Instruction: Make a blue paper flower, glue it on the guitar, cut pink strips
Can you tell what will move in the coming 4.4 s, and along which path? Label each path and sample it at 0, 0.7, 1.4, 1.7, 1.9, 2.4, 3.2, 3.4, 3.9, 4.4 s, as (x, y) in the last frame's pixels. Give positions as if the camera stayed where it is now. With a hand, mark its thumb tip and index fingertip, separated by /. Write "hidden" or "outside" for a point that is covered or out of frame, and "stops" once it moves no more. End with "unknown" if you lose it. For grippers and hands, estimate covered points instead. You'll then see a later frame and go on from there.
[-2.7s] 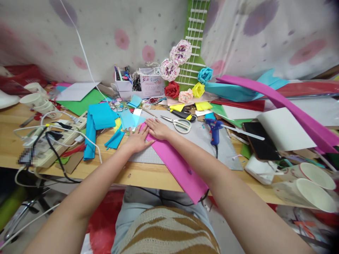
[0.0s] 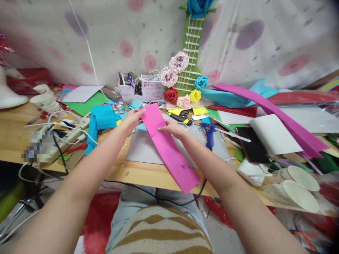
folded pink crepe paper strip: (168, 148) (167, 157) (168, 151) (168, 149) (168, 148) (170, 148) (167, 150) (165, 153) stops
left hand: (148, 112)/(147, 113) (153, 127)/(151, 122) (157, 130)/(155, 120) (157, 127)/(157, 122) (159, 127)/(159, 123) (157, 125)/(158, 124) (157, 121)/(156, 124) (157, 123)/(155, 126) (154, 123)/(152, 126) (148, 127)/(149, 122)
right hand: (157, 130)/(157, 127) (161, 124)/(165, 113) (163, 125)/(165, 116) (164, 123)/(167, 114) (164, 122)/(168, 114) (164, 121)/(168, 113) (161, 120)/(164, 120) (160, 122)/(162, 124) (159, 122)/(161, 123) (157, 124)/(159, 122)

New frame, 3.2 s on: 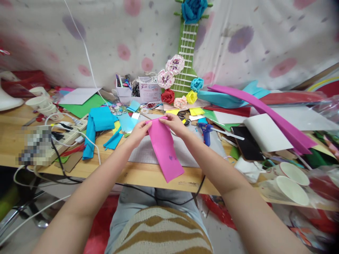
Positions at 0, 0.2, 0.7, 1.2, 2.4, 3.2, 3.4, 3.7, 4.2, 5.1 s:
folded pink crepe paper strip: (165, 150) (163, 153) (164, 152) (163, 151) (164, 154) (164, 154) (164, 154) (163, 154) (162, 150) (156, 141)
left hand: (154, 122)/(154, 125) (155, 124)/(153, 127) (152, 124)/(150, 127) (146, 128)/(147, 123) (155, 136)/(152, 128) (159, 139)/(154, 128) (160, 140)/(156, 129) (161, 142)/(157, 131) (162, 141)/(157, 129) (151, 147)/(151, 146)
right hand: (159, 120)/(161, 121) (158, 122)/(160, 124) (157, 122)/(159, 124) (155, 125)/(157, 123) (157, 133)/(152, 127) (158, 134)/(153, 126) (159, 133)/(154, 124) (160, 145)/(154, 132) (173, 171)/(163, 157) (169, 130)/(162, 133)

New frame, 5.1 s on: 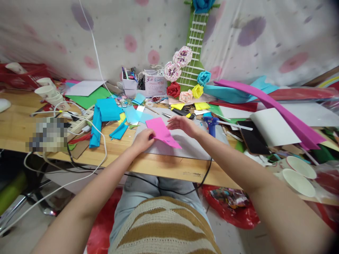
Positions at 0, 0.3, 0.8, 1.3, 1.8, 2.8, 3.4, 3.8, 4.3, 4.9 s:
folded pink crepe paper strip: (161, 133) (161, 127) (157, 124) (157, 125) stops
left hand: (156, 138)/(156, 138) (155, 135)/(154, 137) (155, 135)/(154, 137) (155, 135)/(151, 138) (154, 137)/(151, 139) (155, 138)/(162, 133) (164, 131)/(162, 123) (164, 132)/(161, 123) (165, 134)/(162, 123) (167, 134)/(158, 121)
right hand: (174, 121)/(167, 124) (169, 137)/(164, 132) (165, 131)/(166, 129) (166, 133)/(167, 128) (167, 134)/(167, 129) (167, 134)/(166, 128) (167, 133)/(165, 127) (167, 132)/(166, 127) (164, 128)/(159, 118) (167, 115)/(165, 112)

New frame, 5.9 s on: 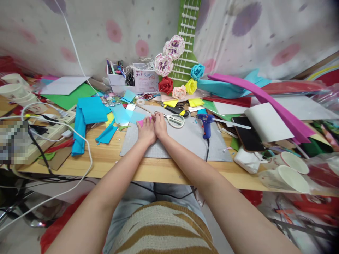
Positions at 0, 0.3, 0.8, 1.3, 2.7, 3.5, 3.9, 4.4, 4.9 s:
folded pink crepe paper strip: (147, 126) (148, 126) (149, 129) (149, 129) (145, 123) (128, 114) (128, 116) (131, 116) (132, 117)
white-handled scissors: (172, 119) (172, 119) (172, 119) (172, 119) (172, 119) (167, 113) (162, 124) (159, 126) (159, 126)
left hand: (155, 127)/(152, 118) (157, 127)/(152, 118) (139, 120)/(137, 113) (149, 127)/(147, 128) (147, 125)/(142, 121) (131, 116)/(126, 111) (130, 118)/(125, 113) (134, 118)/(128, 114) (135, 118)/(128, 115)
right hand: (157, 115)/(155, 114) (161, 115)/(159, 114) (162, 116)/(160, 115) (165, 115)/(163, 114) (154, 121)/(156, 119) (168, 120)/(165, 122) (162, 131)/(165, 132) (157, 132)/(160, 135) (157, 133)/(161, 135)

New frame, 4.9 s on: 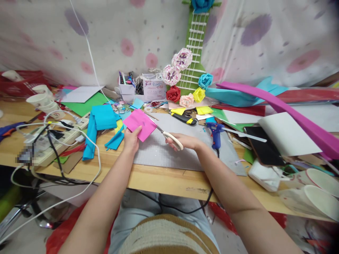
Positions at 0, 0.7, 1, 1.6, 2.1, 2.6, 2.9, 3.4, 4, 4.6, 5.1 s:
folded pink crepe paper strip: (140, 124) (140, 125) (141, 125) (141, 125) (142, 126) (142, 127) (143, 127) (142, 126) (149, 127) stops
left hand: (143, 125)/(136, 122) (142, 125)/(136, 122) (143, 125)/(137, 121) (144, 126)/(138, 122) (144, 126)/(138, 123) (145, 127)/(139, 124) (145, 127)/(139, 124) (145, 127)/(139, 123) (151, 128)/(145, 125) stops

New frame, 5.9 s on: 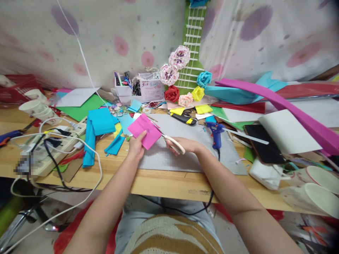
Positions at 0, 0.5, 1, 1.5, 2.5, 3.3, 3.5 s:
right hand: (165, 141)/(169, 148) (167, 141)/(168, 149) (167, 142)/(170, 148) (166, 143)/(170, 148) (165, 146)/(173, 148) (170, 142)/(172, 150) (171, 144)/(173, 151)

